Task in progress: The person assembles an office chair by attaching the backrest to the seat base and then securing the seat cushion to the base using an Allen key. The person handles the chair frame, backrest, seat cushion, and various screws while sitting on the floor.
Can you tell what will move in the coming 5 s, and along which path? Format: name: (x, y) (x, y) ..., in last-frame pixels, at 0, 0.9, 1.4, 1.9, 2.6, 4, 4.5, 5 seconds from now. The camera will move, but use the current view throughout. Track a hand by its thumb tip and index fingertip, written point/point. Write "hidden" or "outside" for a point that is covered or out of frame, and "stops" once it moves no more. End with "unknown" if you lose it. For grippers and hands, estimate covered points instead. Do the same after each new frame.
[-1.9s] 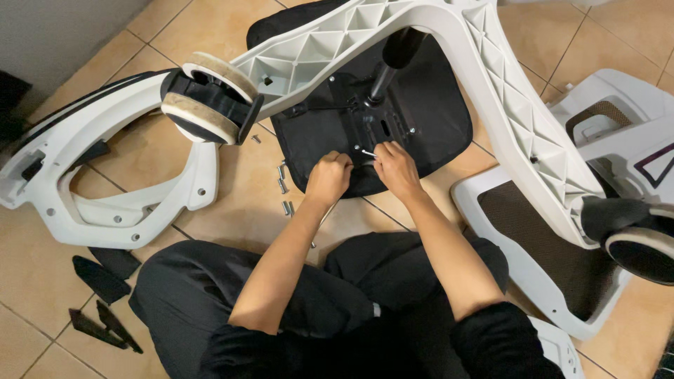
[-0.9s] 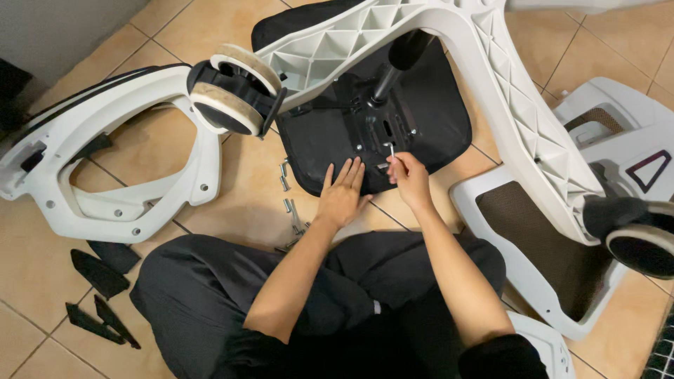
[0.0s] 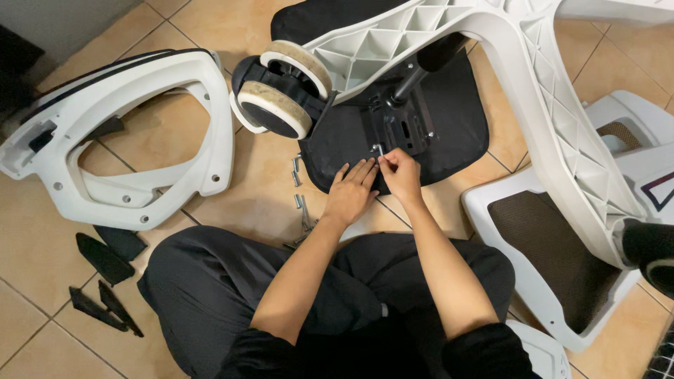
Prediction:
small silver Allen key: (380, 151) (421, 144) (380, 168) (383, 190) (381, 149) (374, 148) (377, 151) (364, 167)
left hand: (376, 195)/(375, 165) (359, 155)/(354, 155) (359, 157)/(353, 157) (360, 188)/(374, 179) (364, 191)/(373, 181) (351, 159)/(353, 154) (362, 164)/(363, 149) (365, 163)/(365, 152)
right hand: (380, 157)/(385, 160) (418, 153)/(417, 156) (384, 177)/(386, 175) (391, 197)/(392, 193) (382, 155)/(385, 156) (369, 150)/(364, 162) (371, 158)/(373, 165) (388, 204)/(411, 169)

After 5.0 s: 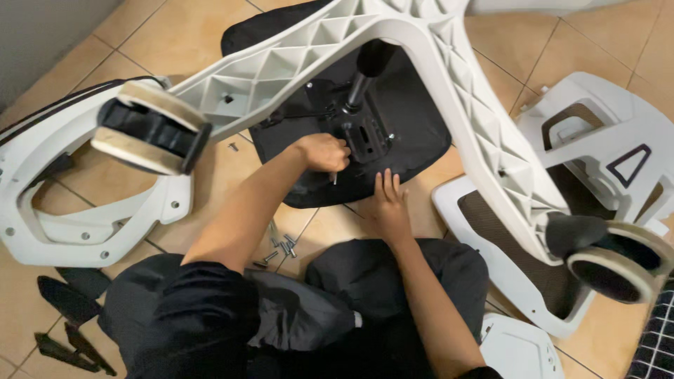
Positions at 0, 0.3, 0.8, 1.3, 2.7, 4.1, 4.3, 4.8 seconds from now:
small silver Allen key: (335, 176) (335, 168) (344, 168) (352, 169) (335, 146) (347, 155) (351, 154) (351, 150)
left hand: (335, 172)/(335, 161) (331, 174)/(335, 155) (340, 167)/(338, 157) (349, 171)/(338, 159) (335, 156)/(329, 135) (313, 174)/(282, 148) (314, 175)/(284, 150) (315, 178)/(287, 152)
right hand: (363, 211)/(381, 174) (355, 201)/(381, 168) (341, 176)/(347, 171) (354, 175)/(360, 170) (351, 197)/(387, 162) (346, 169)/(349, 158) (354, 170)/(357, 161) (354, 146)/(351, 126)

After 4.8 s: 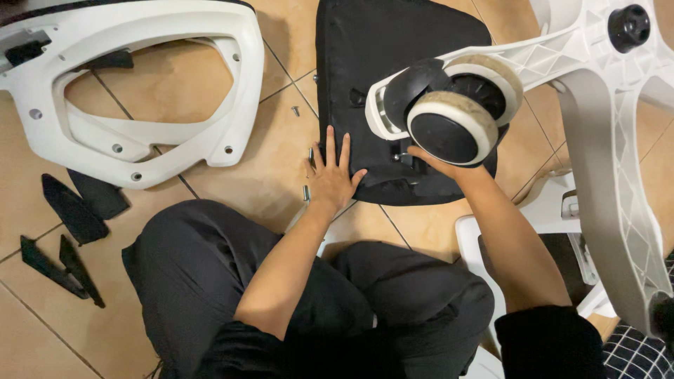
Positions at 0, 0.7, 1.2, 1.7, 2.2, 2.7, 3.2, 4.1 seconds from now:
right hand: (412, 152)/(416, 131) (402, 140)/(420, 128) (398, 150)/(405, 133) (388, 139)/(391, 128) (371, 121)/(380, 123) (365, 152)/(371, 156) (395, 188)/(400, 187) (397, 172)/(408, 159)

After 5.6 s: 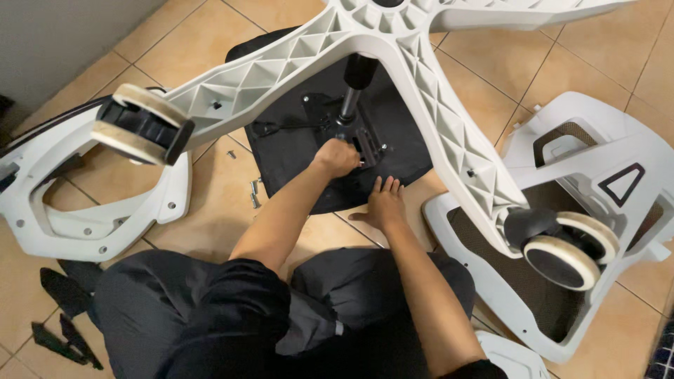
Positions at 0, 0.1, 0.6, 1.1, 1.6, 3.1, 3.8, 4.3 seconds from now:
small silver Allen key: (359, 164) (357, 164) (343, 139) (327, 162) (328, 162) hidden hidden hidden
left hand: (360, 166)/(350, 161) (357, 167)/(345, 165) (347, 140)/(340, 152) (327, 141)/(323, 133) (322, 169)/(325, 151) (313, 194)/(313, 183) (357, 161)/(340, 161) (325, 133)/(315, 145)
right hand: (350, 221)/(382, 176) (350, 222)/(382, 176) (349, 221)/(382, 178) (347, 222)/(380, 178) (349, 222)/(379, 182) (344, 219)/(372, 183) (367, 201)/(375, 183) (348, 217)/(375, 180)

